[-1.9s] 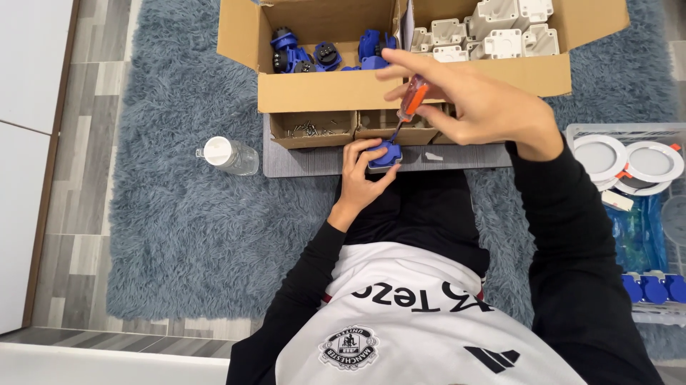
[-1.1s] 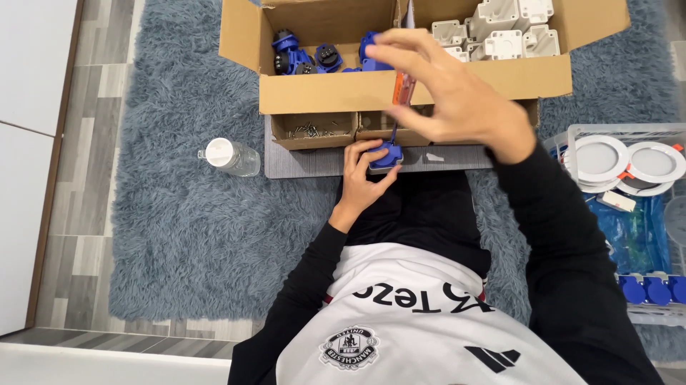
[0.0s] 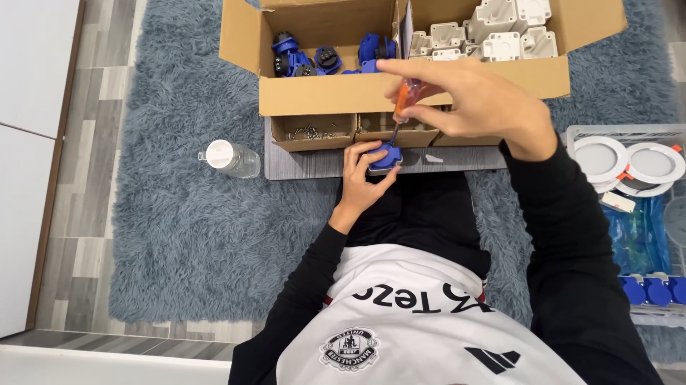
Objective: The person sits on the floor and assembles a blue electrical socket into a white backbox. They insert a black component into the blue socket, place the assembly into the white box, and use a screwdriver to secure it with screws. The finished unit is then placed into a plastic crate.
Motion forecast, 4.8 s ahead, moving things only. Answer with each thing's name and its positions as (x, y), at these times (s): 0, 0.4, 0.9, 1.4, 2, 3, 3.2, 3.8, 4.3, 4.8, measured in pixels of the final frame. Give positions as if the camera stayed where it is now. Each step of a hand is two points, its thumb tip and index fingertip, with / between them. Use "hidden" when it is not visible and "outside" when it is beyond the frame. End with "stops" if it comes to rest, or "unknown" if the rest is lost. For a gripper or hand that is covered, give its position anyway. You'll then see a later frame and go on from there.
orange-handled screwdriver: (402, 110) (407, 103) (409, 104) (409, 99) (363, 122) (419, 120) (420, 116) (435, 116) (443, 124) (442, 129)
small metal screw: hidden hidden hidden hidden hidden (325, 128) (326, 126) (321, 126) (337, 135) (341, 137)
left hand: (396, 168)/(385, 153) (397, 167)/(386, 152) (398, 168)/(387, 153) (396, 167)/(386, 152) (401, 167)/(390, 153) (326, 134)/(324, 117) (323, 129)/(327, 118) (320, 121)/(324, 121) (335, 139)/(329, 137) (334, 138)/(329, 136)
right hand: (411, 117)/(382, 63) (374, 92)/(397, 59) (398, 106)/(400, 61) (414, 93)/(443, 52) (361, 129)/(376, 108) (445, 112)/(474, 100) (447, 110)/(475, 97) (468, 108)/(497, 97) (490, 113)/(514, 102) (485, 121)/(511, 110)

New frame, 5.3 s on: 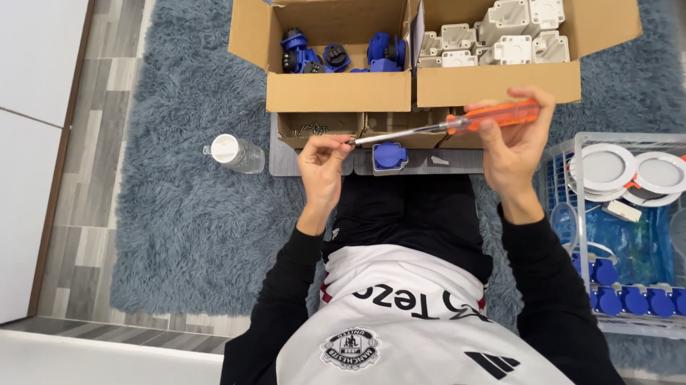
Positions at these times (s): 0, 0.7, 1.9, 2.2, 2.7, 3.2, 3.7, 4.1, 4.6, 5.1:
orange-handled screwdriver: (452, 124) (451, 130) (417, 132) (415, 132) (418, 136) (411, 135) (413, 130) (415, 128) (412, 138) (413, 130)
small metal screw: (350, 142) (401, 161) hidden hidden hidden hidden hidden hidden hidden hidden
left hand: (347, 142)/(340, 143) (400, 181)/(394, 149) (400, 170)/(393, 151) stops
right hand: (477, 120)/(516, 94) (454, 129)/(490, 86) (417, 139)/(408, 91) (417, 142)/(412, 91) (395, 131)/(407, 87) (414, 144)/(403, 101) (414, 138)/(393, 83) (400, 132)/(403, 93) (424, 142)/(391, 96) (388, 131)/(400, 96)

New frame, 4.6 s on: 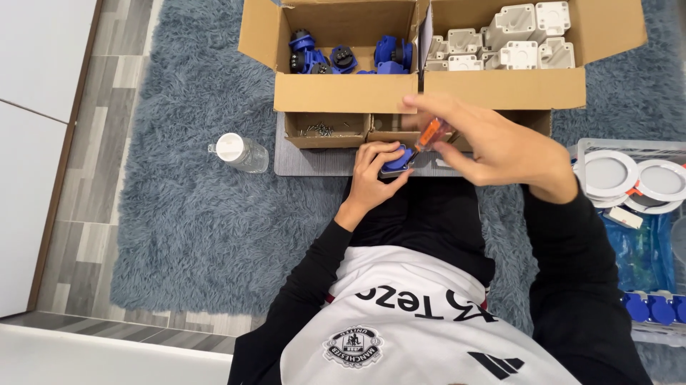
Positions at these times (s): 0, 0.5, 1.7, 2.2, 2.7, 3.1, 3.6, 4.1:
orange-handled screwdriver: (427, 139) (426, 131) (425, 146) (431, 136) (381, 124) (372, 126) (453, 134) (463, 177)
small metal screw: hidden hidden hidden hidden hidden hidden (362, 131) (376, 176)
left hand: (411, 168)/(405, 151) (412, 168)/(405, 152) (412, 168)/(405, 153) (410, 168)/(403, 153) (407, 168)/(400, 151) (409, 170)/(405, 153) (375, 172)/(359, 148) (372, 180)/(378, 167)
right hand: (438, 143)/(407, 96) (400, 132)/(415, 97) (424, 157)/(415, 127) (423, 142)/(439, 101) (397, 129)/(418, 113) (380, 129)/(397, 116) (494, 138)/(517, 127) (503, 177)/(521, 167)

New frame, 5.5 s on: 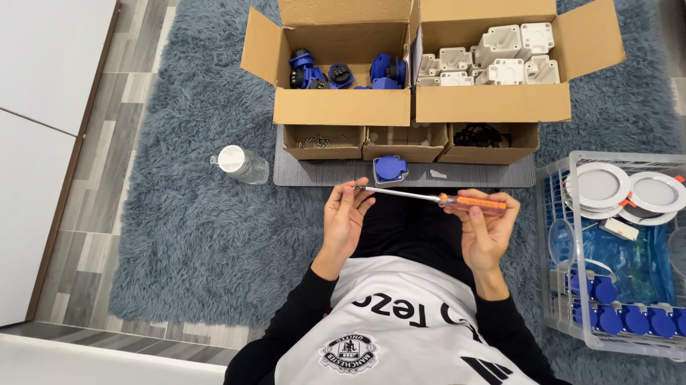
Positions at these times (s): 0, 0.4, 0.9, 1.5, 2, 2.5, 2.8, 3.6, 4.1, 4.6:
orange-handled screwdriver: (442, 200) (441, 203) (410, 211) (342, 182) (343, 149) (371, 139) (375, 130) (372, 123) stops
blue socket in white backbox: (390, 169) (390, 169) (390, 169) (392, 175) stops
small metal screw: (358, 187) (360, 194) (365, 200) (373, 210) hidden hidden hidden hidden hidden hidden
left hand: (347, 187)/(355, 183) (352, 193)/(359, 188) (404, 219)/(400, 191) (351, 189)/(316, 153) (351, 149)/(321, 127) (392, 140)/(372, 107) (379, 112)/(378, 90) (392, 120)/(383, 88) (393, 122)/(388, 91) (396, 125)/(389, 90)
right hand: (478, 206)/(495, 197) (473, 207)/(493, 196) (426, 210)/(444, 182) (390, 197)/(403, 171) (381, 199)/(400, 174) (381, 197)/(401, 176) stops

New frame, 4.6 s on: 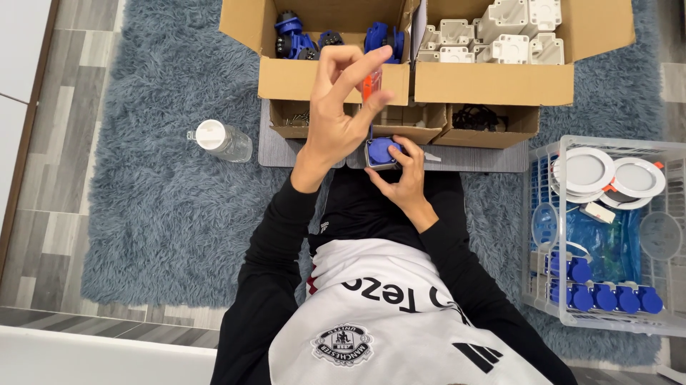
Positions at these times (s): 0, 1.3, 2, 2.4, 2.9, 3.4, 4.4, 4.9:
orange-handled screwdriver: (371, 91) (375, 97) (381, 103) stops
left hand: (395, 95)/(389, 54) (394, 93)/(394, 60) (384, 84)/(402, 58) (384, 85)/(400, 57) (392, 92)/(406, 61) (400, 101)/(401, 63) (403, 110)/(400, 69) (403, 107)/(404, 67)

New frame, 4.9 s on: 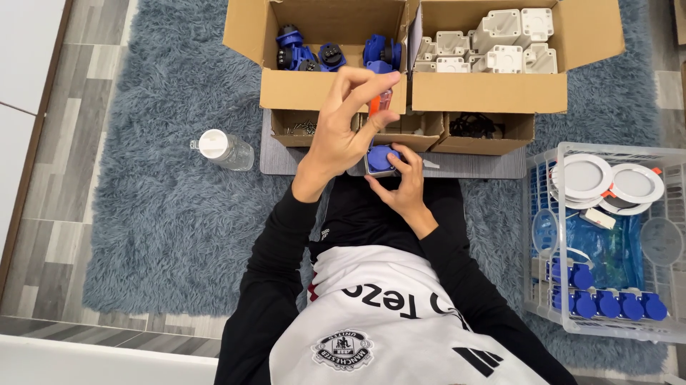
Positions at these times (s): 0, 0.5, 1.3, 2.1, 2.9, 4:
orange-handled screwdriver: (377, 109) (377, 106) (375, 108) (373, 111) (373, 110) (287, 98)
left hand: (397, 116)/(398, 78) (391, 110)/(393, 74) (394, 112)/(392, 77) (376, 100)/(385, 68) (380, 112)/(381, 71) (295, 94)/(226, 56)

